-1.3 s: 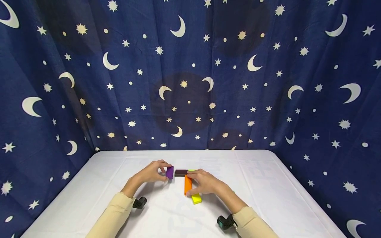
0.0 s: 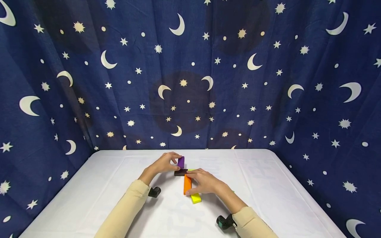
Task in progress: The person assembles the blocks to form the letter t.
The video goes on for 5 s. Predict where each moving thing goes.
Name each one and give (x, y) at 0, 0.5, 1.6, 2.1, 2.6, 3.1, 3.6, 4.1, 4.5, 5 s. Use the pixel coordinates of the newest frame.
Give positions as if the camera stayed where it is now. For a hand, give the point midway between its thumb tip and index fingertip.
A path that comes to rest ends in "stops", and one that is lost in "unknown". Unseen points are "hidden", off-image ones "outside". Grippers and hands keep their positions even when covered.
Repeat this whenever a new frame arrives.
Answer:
purple block: (181, 163) (184, 162) (187, 162) stops

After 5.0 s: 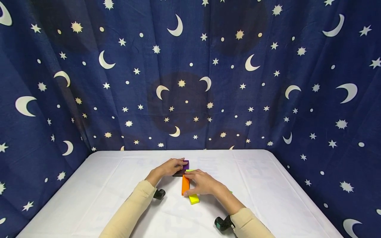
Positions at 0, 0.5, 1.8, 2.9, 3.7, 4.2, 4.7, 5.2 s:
left hand: (184, 166) (183, 172) (186, 177) stops
right hand: (184, 186) (183, 186) (184, 186) (194, 189) (195, 202) stops

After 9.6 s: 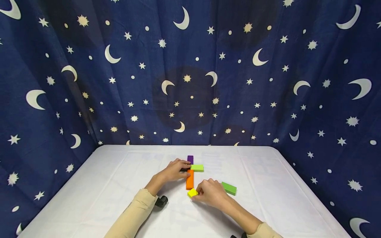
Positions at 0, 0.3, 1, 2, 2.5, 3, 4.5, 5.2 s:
right hand: (195, 201) (195, 201) (195, 201) (211, 188) (220, 187) (226, 189) stops

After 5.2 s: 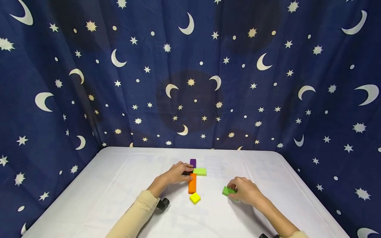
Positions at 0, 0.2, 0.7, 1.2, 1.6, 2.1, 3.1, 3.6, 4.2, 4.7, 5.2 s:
darker green rectangular block: (229, 192) (229, 192) (229, 193) (223, 195) (218, 199) (214, 201) (209, 203) stops
right hand: (230, 195) (229, 195) (228, 195) (222, 197) (217, 200) (213, 203) (207, 206) stops

